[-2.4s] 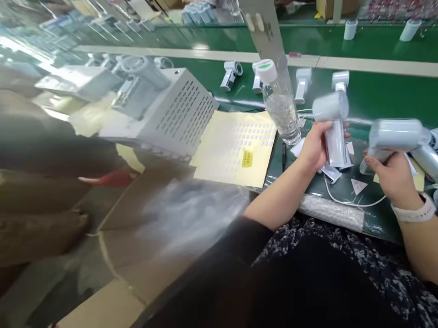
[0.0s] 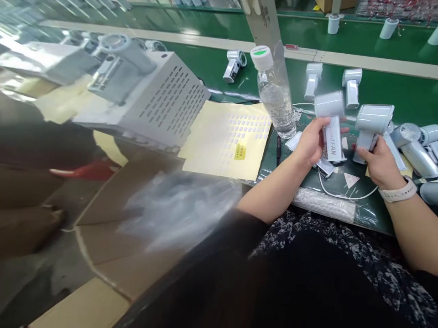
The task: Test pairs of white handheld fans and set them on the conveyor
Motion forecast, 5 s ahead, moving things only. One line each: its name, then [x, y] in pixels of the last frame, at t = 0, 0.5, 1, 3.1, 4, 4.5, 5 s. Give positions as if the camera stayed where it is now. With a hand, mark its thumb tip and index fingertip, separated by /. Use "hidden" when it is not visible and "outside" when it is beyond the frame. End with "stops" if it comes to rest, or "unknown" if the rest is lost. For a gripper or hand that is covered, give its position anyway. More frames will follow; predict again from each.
white handheld fan: [331, 121] [335, 124] [338, 125] [331, 156] [384, 142] stops
white handheld fan: [371, 128] [392, 131] [389, 132] hidden [402, 150] stops
white handheld fan: [313, 79] [313, 79] [313, 79] [313, 79] [313, 79] [311, 67] [313, 124]
white handheld fan: [352, 87] [352, 87] [352, 87] [352, 87] [352, 87] [333, 61] [336, 136]
left hand: [332, 117]/[337, 117] [337, 117]/[342, 118] [340, 120]/[343, 115] [335, 155]/[325, 120] [363, 157]/[362, 146] [356, 118]/[358, 112] [332, 96]/[353, 116]
right hand: [351, 147]/[359, 141] [395, 142]/[372, 141] [403, 140]/[375, 140] unknown

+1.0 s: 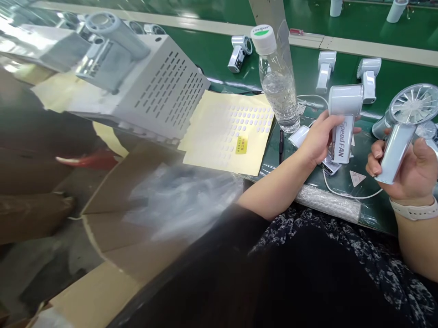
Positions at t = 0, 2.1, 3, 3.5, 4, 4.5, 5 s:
white handheld fan: [344, 118] [336, 152] [393, 138] stops
white handheld fan: [404, 128] hidden [417, 148] [417, 148] [417, 148] [417, 148] hidden
white handheld fan: [326, 69] [326, 69] [326, 69] [320, 51] [322, 117] [296, 107] [301, 109]
white handheld fan: [369, 77] [369, 77] [369, 77] [345, 45] [346, 131] [322, 97] [322, 93]
white charging cable: [350, 196] [350, 196] [350, 196] [350, 196] [350, 196] [332, 197] [325, 205]
left hand: [348, 113]/[350, 108] [342, 151]/[331, 113] [369, 153]/[368, 142] [365, 112]/[366, 105] [339, 86]/[362, 109] [302, 75]/[337, 112] [296, 83]/[342, 100]

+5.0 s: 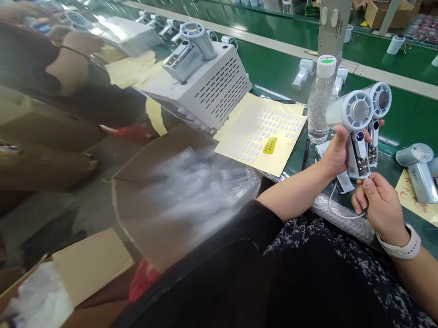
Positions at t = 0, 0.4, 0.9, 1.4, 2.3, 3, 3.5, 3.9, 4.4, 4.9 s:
white handheld fan: [354, 128] [348, 129] [356, 138] [407, 168] [383, 132] [380, 131] [385, 136] [386, 138] [379, 140] [393, 144]
white handheld fan: [376, 118] [375, 122] [383, 123] [424, 136] [430, 154] [428, 155] [428, 158] [426, 157] [425, 160] [421, 163]
white charging cable: [344, 217] [346, 218] [345, 215] [357, 211] stops
left hand: [336, 103]/[372, 124] [321, 105]/[370, 123] [329, 108]/[375, 135] [395, 182]/[382, 161] [393, 159]/[380, 145] [393, 152]/[379, 144] [392, 154]/[381, 156] [395, 156]/[383, 152] [392, 152]/[374, 140] [387, 151]/[376, 147]
right hand: [363, 173]/[360, 186] [363, 183]/[361, 198] [370, 173]/[366, 188] [391, 175]/[394, 161] [401, 174]/[410, 161] [400, 178]/[410, 164] [412, 176]/[412, 167] [408, 171]/[409, 166] [426, 161]/[410, 164] [434, 164]/[417, 167]

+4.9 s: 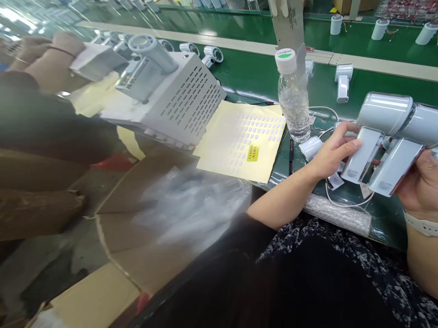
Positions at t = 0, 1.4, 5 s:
white handheld fan: [344, 81] [344, 81] [380, 128]
right hand: [419, 145]/[403, 150] [412, 146]/[411, 138] [363, 154]/[365, 142]

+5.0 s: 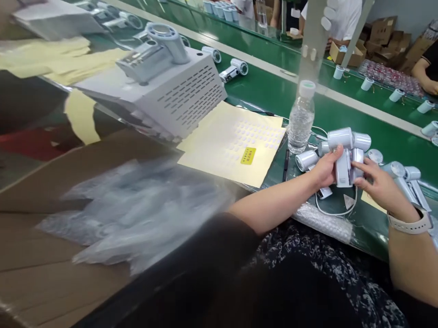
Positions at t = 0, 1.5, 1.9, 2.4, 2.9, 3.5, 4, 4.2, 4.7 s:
white handheld fan: hidden [323, 143] [323, 144] [317, 144] [323, 151] [315, 144] [334, 150] [342, 152] [348, 156]
white handheld fan: [359, 153] [339, 135] [338, 137] [335, 138] [342, 140] [331, 139] [379, 154] [372, 159] [377, 161]
white charging cable: [335, 214] [328, 221] [327, 220] [327, 223] [327, 220] [331, 213] [334, 216] stops
right hand: [348, 172]/[348, 163] [336, 184]/[339, 194] [337, 183]/[339, 193] [339, 184]/[336, 195] [342, 178]/[341, 190] [354, 177]/[349, 185] [358, 178]/[364, 162] [361, 175]/[365, 165] [364, 177]/[366, 171]

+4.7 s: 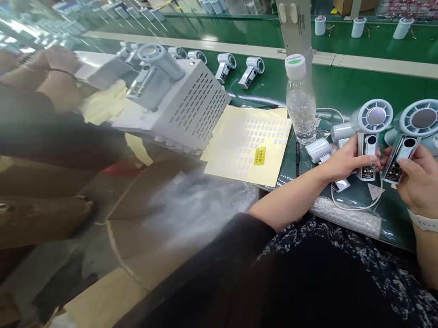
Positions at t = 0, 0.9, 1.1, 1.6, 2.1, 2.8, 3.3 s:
white handheld fan: [370, 135] [360, 127] [362, 127] [366, 129] [369, 132] [372, 137] [357, 135]
white handheld fan: [411, 135] [415, 140] [406, 140] [401, 141] [407, 144] [409, 147] [413, 153]
left hand: [387, 161]/[369, 146] [377, 142]/[364, 138] [382, 141]/[363, 139] [386, 145]/[367, 139] unknown
right hand: [392, 159]/[395, 150] [403, 154]/[398, 152] [402, 155]/[396, 153] [395, 155]/[388, 155] [418, 144]/[388, 158] [422, 146]/[403, 153] [422, 152]/[403, 151]

